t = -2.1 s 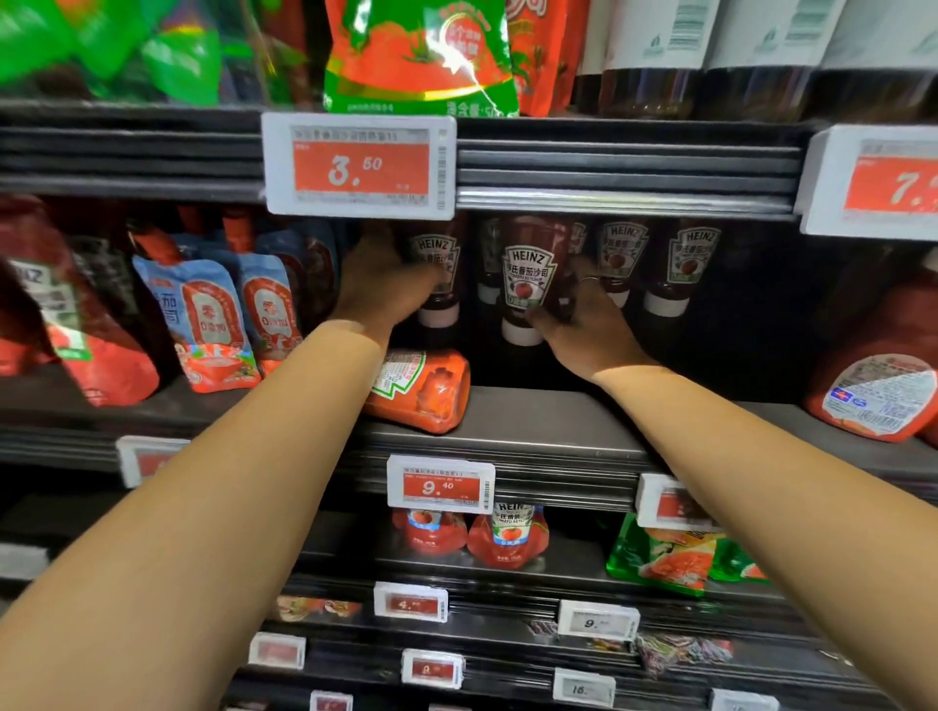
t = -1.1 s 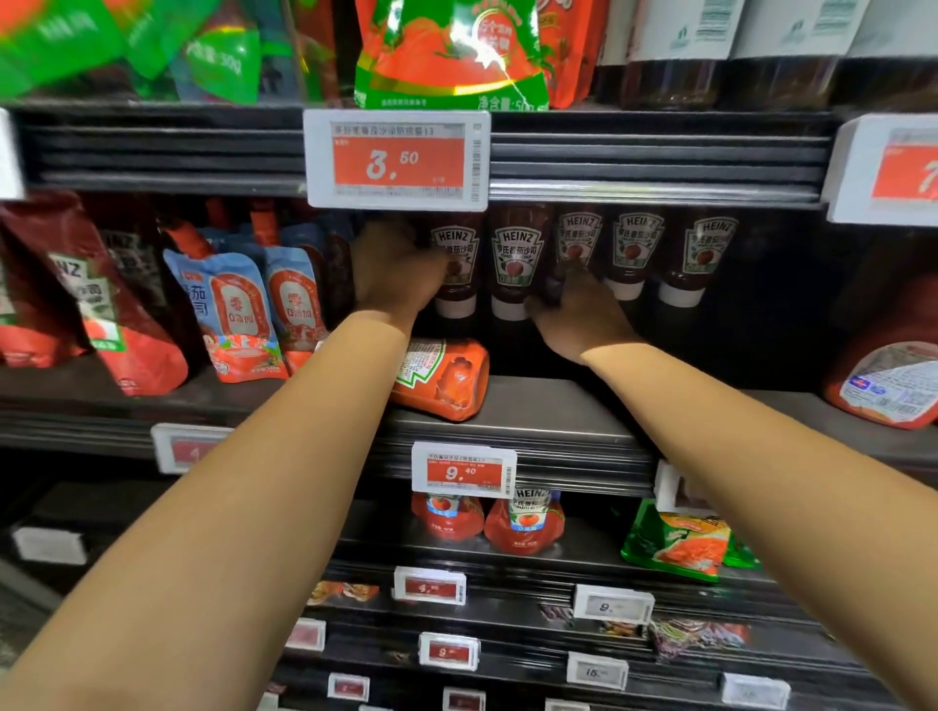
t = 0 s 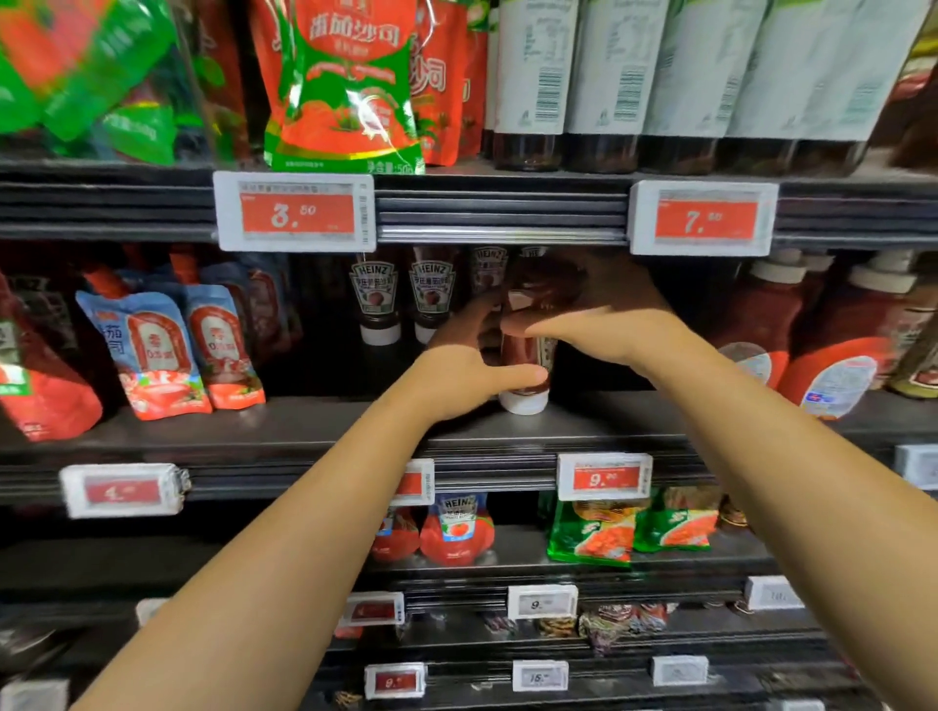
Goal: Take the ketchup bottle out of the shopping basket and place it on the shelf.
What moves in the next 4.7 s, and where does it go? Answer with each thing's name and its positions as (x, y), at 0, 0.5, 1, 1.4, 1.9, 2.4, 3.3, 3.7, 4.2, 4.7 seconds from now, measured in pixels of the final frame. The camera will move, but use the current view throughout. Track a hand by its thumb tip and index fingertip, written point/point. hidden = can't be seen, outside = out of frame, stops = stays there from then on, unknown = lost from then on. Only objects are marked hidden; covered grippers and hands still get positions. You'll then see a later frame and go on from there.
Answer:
Heinz ketchup bottle with white cap: (528, 340) (518, 318) (500, 294) (496, 291) stops
left hand: (541, 379)/(518, 300) (518, 360)/(507, 317) (447, 321)/(343, 280) (444, 319)/(342, 275) (442, 317)/(355, 277) (420, 327)/(340, 294) (322, 483)/(319, 451) outside outside outside
right hand: (504, 325)/(513, 295) (498, 352)/(521, 300) (467, 318)/(516, 301) (464, 313)/(513, 301) (469, 326)/(506, 301) (483, 335)/(509, 314) (624, 503)/(622, 489) outside outside outside

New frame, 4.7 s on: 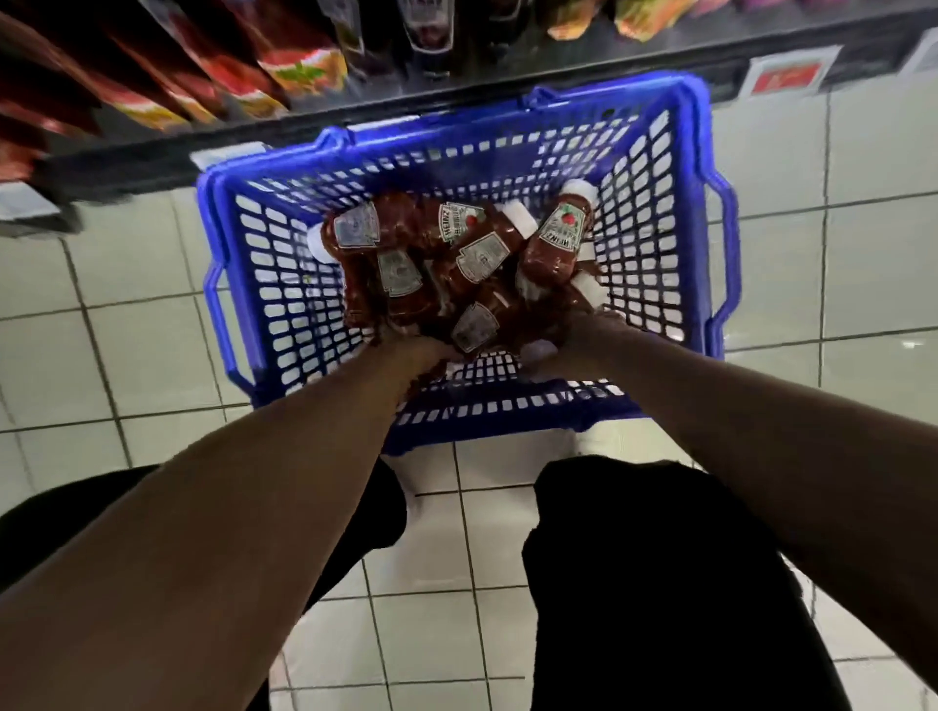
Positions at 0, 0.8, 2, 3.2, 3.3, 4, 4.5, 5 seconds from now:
Heinz ketchup bottle with white cap: (415, 362) (381, 364) hidden hidden hidden hidden hidden hidden
Heinz ketchup bottle with white cap: (564, 346) (661, 346) hidden hidden hidden hidden hidden hidden
left hand: (464, 346)/(442, 351) (406, 384)/(399, 329) unknown
right hand: (508, 370)/(552, 316) (630, 333)/(654, 317) unknown

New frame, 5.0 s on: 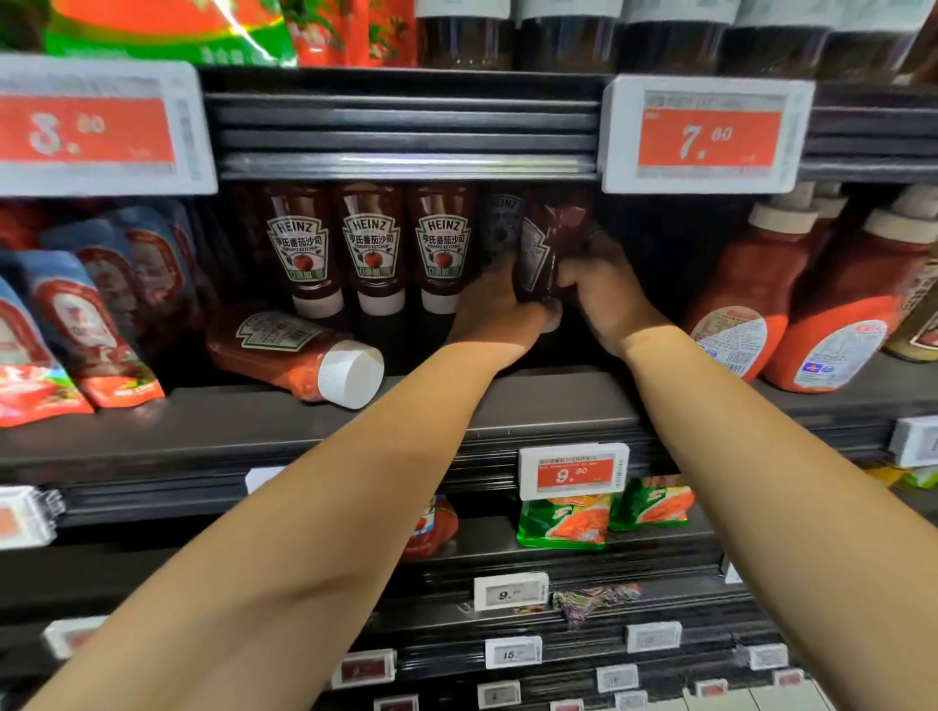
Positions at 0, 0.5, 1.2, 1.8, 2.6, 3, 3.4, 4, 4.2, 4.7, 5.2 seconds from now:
Heinz ketchup bottle with white cap: (548, 254) (545, 253) (514, 246) stops
Heinz ketchup bottle with white cap: (293, 352) (293, 352) (293, 352) (289, 280) (433, 314) (524, 283) (530, 283) (540, 274) (571, 279) (584, 257) (578, 248)
left hand: (558, 305)/(532, 252) (539, 299)/(515, 268) (470, 270)/(409, 230) (281, 272)/(297, 280) (438, 356)/(426, 323) (523, 328)/(499, 264) (510, 332)/(499, 268) (561, 355)/(528, 308) (460, 323)/(445, 306) (359, 274)/(275, 246) (388, 278)/(289, 232)
right hand: (551, 285)/(535, 241) (531, 285)/(557, 226) (499, 281)/(533, 238) (328, 320)/(349, 316) (442, 341)/(451, 351) (538, 325)/(562, 264) (543, 323)/(571, 284) (518, 313)/(543, 277) (563, 303)/(588, 286) (548, 277)/(598, 249) (531, 272)/(588, 240)

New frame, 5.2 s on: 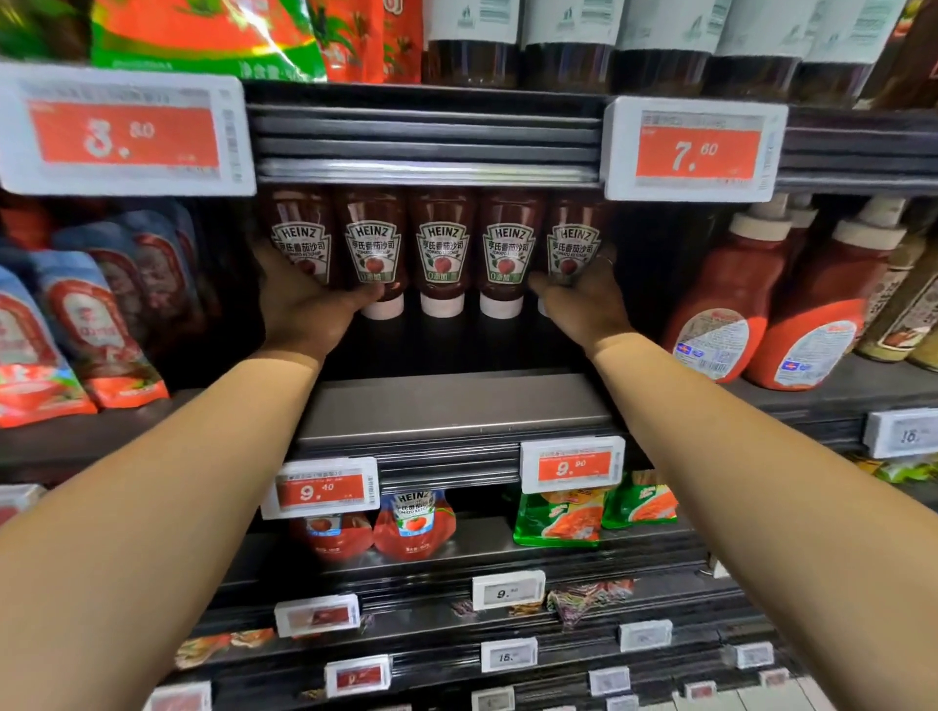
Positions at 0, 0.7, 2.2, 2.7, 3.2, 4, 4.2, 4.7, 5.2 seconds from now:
Heinz ketchup bottle with white cap: (300, 252) (301, 252) (319, 278) stops
Heinz ketchup bottle with white cap: hidden hidden hidden outside outside outside outside outside (506, 699)
left hand: (389, 282)/(291, 238) (384, 283)/(291, 239) (315, 370)/(316, 352) outside/(279, 683) outside outside outside outside outside
right hand: (526, 278)/(580, 247) (522, 275)/(583, 240) (572, 390)/(564, 389) (598, 653)/(596, 626) outside outside outside outside outside

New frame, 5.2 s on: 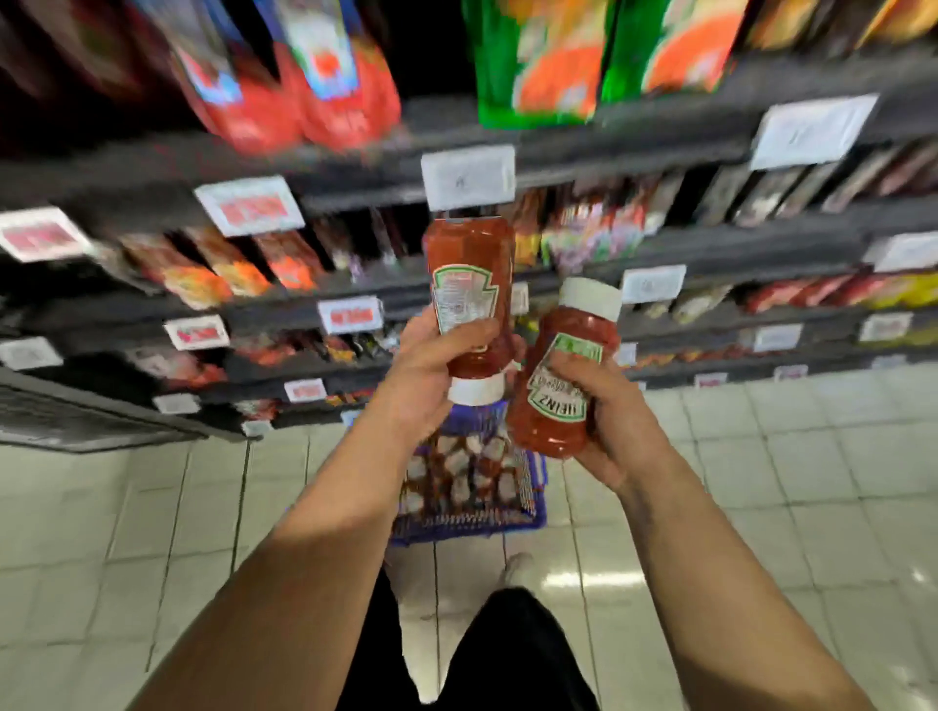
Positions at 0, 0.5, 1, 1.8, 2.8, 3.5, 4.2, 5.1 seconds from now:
Heinz ketchup bottle with white cap: (471, 305) outside outside outside outside outside outside outside

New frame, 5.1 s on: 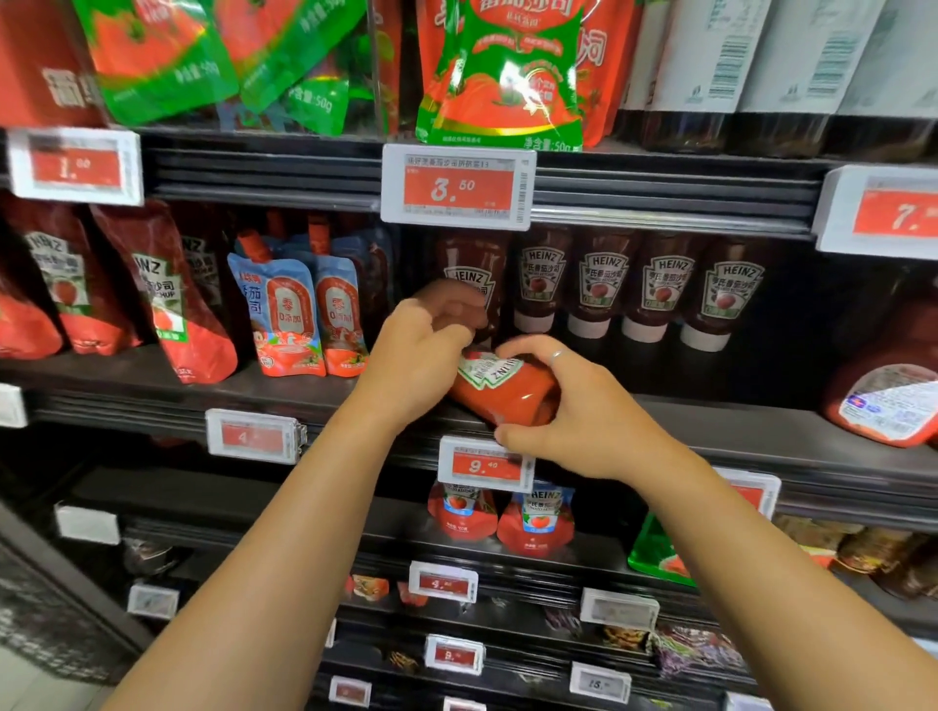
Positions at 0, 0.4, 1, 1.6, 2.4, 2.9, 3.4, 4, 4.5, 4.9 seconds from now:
Heinz ketchup bottle with white cap: (495, 384) (596, 381) (587, 319) (582, 307) (543, 296) (533, 298) (534, 298) (534, 298) hidden hidden
left hand: (467, 330)/(490, 310) (586, 398)/(577, 344) (602, 363)/(547, 365) (510, 336)/(431, 271) (495, 331)/(444, 288) (487, 335)/(444, 287) (485, 338)/(444, 309) (454, 395)/(445, 374) (452, 630)/(455, 618) outside
right hand: (497, 437)/(497, 350) (627, 437)/(583, 350) (565, 340)/(584, 289) (566, 326)/(589, 299) (512, 332)/(555, 309) (505, 339)/(540, 302) (564, 366)/(585, 344) (660, 429)/(659, 432) (733, 655)/(721, 621) outside

